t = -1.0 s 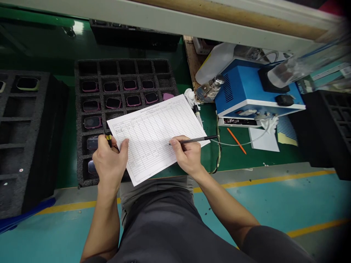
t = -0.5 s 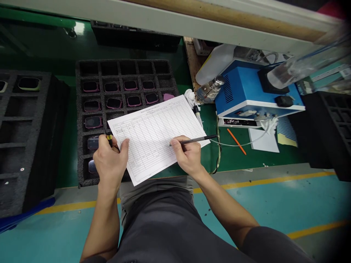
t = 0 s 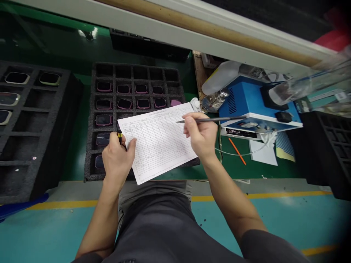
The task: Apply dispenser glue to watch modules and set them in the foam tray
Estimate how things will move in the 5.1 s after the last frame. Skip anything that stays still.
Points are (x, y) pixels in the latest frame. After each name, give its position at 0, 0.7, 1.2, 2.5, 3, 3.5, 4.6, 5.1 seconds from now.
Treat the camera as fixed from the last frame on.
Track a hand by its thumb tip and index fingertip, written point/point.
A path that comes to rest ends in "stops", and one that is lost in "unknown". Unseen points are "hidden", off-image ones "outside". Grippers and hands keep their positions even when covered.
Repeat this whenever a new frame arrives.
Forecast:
white printed form: (160, 141) (157, 139) (158, 139) (156, 137) (161, 139) (168, 144) hidden outside
thin black pen: (211, 120) (179, 110) (179, 110) (182, 111) (209, 127) (227, 131) hidden outside
yellow and black utility knife: (120, 137) (122, 139) (120, 140) (121, 140) (114, 138) (94, 137) hidden hidden
left hand: (133, 141)/(122, 143) (132, 142)/(121, 144) (133, 141)/(122, 144) (133, 141)/(121, 144) (131, 140)/(118, 144) (123, 140)/(105, 144) unknown
right hand: (186, 118)/(182, 120) (161, 114)/(160, 119) (162, 113)/(161, 120) (164, 111)/(163, 116) (200, 119)/(203, 113) (209, 124)/(207, 118) outside outside

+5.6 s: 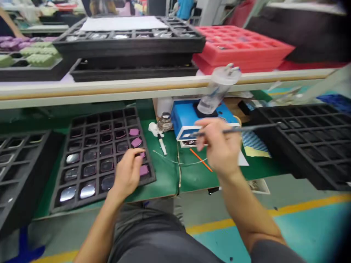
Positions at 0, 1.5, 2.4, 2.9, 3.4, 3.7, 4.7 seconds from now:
thin black pen: (236, 130) hidden (240, 151) stops
yellow and black utility knife: (139, 154) hidden (249, 157) stops
purple watch module: (137, 142) (137, 142) (137, 145) (117, 139) (113, 140) (116, 142) (120, 145)
left hand: (144, 155)/(144, 149) (140, 195)/(141, 184) (138, 147)/(136, 143) (119, 137)/(119, 137) (115, 136)/(116, 138) (118, 138)/(121, 138) (123, 142)/(126, 142)
right hand: (212, 120)/(200, 122) (241, 148)/(240, 143) (134, 158)/(135, 157) (130, 157)/(131, 157) (130, 158)/(133, 159) (128, 152)/(128, 153) (121, 149)/(127, 144)

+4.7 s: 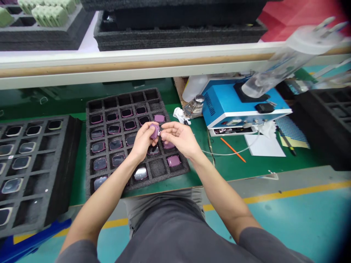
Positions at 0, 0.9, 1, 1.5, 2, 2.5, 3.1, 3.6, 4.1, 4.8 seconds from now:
purple watch module: (154, 130) (158, 128) (158, 126) (164, 122) (171, 120) (174, 120) (175, 120) (175, 118) (178, 116) (178, 117)
clear dispenser tube: (225, 154) (225, 154) (224, 150) (229, 129) (223, 130) (219, 128) (219, 127) (223, 126) stops
left hand: (158, 127)/(159, 126) (165, 131)/(157, 127) (165, 128)/(155, 125) (166, 125)/(162, 118) (173, 126)/(168, 120) (176, 129)/(174, 121) (176, 129)/(174, 121) (175, 127)/(172, 119) (176, 125)/(170, 118) (176, 125)/(169, 118)
right hand: (159, 135)/(161, 128) (245, 146)/(237, 151) (255, 144)/(246, 147) (192, 120)/(192, 117) (183, 122)/(181, 121) (183, 123)/(181, 122) (183, 123)/(182, 122) (182, 120)/(180, 121) stops

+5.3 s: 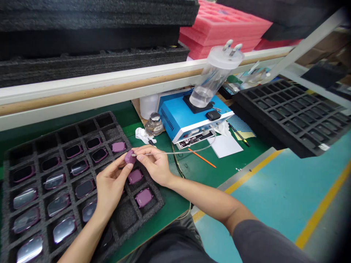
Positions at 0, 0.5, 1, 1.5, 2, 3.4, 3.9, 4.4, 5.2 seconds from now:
black foam tray of purple watch modules: (81, 187) (81, 187) (81, 187) (86, 197) (116, 193) stops
purple watch module: (131, 157) (131, 157) (126, 168) (125, 174) (125, 174) (145, 168) stops
clear dispenser tube: (184, 152) (184, 152) (188, 152) (193, 158) (200, 139) (202, 159) (201, 159) (200, 159) (195, 158)
left hand: (134, 164)/(128, 152) (134, 165)/(128, 153) (125, 167)/(126, 158) (103, 183)/(92, 167) (127, 177)/(118, 163) (151, 174)/(146, 161) stops
right hand: (137, 157)/(136, 156) (137, 156)/(136, 156) (141, 167)/(141, 165) (148, 187)/(150, 177) (178, 148)/(173, 149) (160, 164)/(157, 162) (159, 164)/(156, 163) (159, 164)/(155, 163) (157, 164)/(153, 163)

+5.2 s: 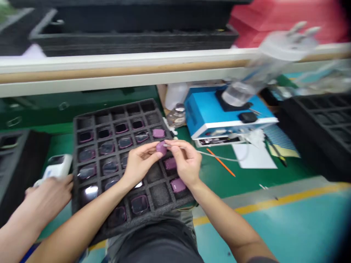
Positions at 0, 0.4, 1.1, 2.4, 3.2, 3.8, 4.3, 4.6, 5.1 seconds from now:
purple watch module: (161, 148) (162, 154) (164, 155) (161, 147) (159, 137) stops
clear dispenser tube: (214, 156) (214, 159) (218, 160) (218, 158) (215, 185) stops
white charging cable: hidden hidden (40, 199) (40, 199) (28, 218) (17, 236) (38, 243) (53, 229) (47, 218)
left hand: (168, 154)/(164, 144) (166, 162)/(165, 149) (165, 162)/(166, 149) (160, 151)/(162, 142) (63, 181)/(57, 172) (33, 235)/(2, 222) (42, 243)/(50, 223) (38, 233)/(53, 215) (32, 213)/(47, 198)
right hand: (175, 148)/(171, 146) (172, 154)/(173, 153) (171, 154)/(172, 152) (173, 148)/(170, 146) (147, 237)/(144, 228) (26, 246)/(31, 202) (42, 253)/(17, 240) (66, 236)/(45, 213) (106, 204)/(103, 174)

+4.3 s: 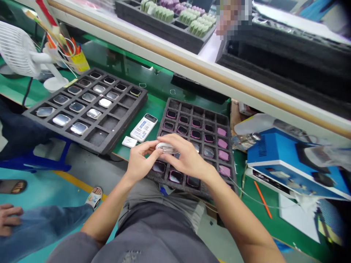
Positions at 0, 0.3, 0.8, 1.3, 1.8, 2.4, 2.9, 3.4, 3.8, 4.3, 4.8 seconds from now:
white charging cable: (165, 148) (172, 146) (170, 139) (201, 145) (205, 148) (200, 146) (198, 130) (214, 144) (213, 142) (203, 143) (192, 142)
left hand: (163, 150)/(162, 143) (169, 143)/(168, 139) (167, 130)/(164, 128) (203, 135)/(194, 132) (209, 141)/(199, 137) (201, 143)/(195, 138) (195, 127)/(191, 126) (211, 142)/(209, 137) (209, 142)/(207, 137) (188, 138)/(192, 136) (154, 126)/(158, 136)
right hand: (162, 154)/(157, 139) (167, 156)/(164, 136) (202, 154)/(208, 135) unknown

